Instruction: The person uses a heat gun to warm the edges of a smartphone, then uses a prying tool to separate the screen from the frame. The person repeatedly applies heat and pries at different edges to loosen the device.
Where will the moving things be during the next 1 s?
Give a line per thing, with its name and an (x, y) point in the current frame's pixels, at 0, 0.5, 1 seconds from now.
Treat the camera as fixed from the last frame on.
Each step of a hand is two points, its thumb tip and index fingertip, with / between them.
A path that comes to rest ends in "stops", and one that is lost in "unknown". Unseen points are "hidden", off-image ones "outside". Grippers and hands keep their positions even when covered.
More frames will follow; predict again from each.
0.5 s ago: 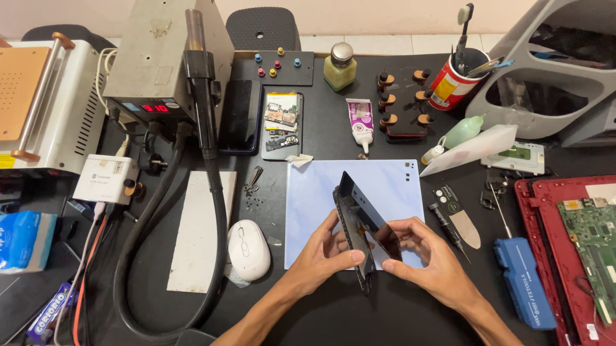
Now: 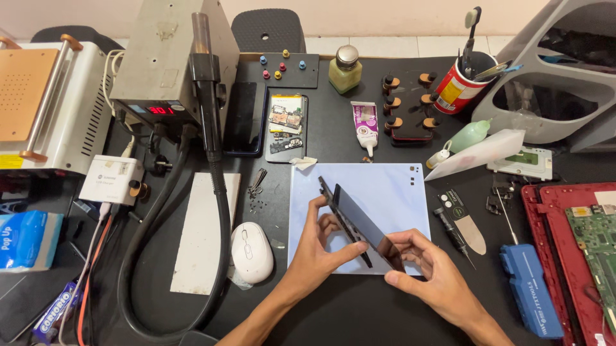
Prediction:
black smartphone frame: (345, 222) (347, 231) (356, 246)
left hand: (364, 248)/(340, 200) (365, 255)/(344, 199) (364, 268)/(356, 201)
right hand: (387, 277)/(383, 243) (392, 278)/(391, 239) (398, 273)/(400, 232)

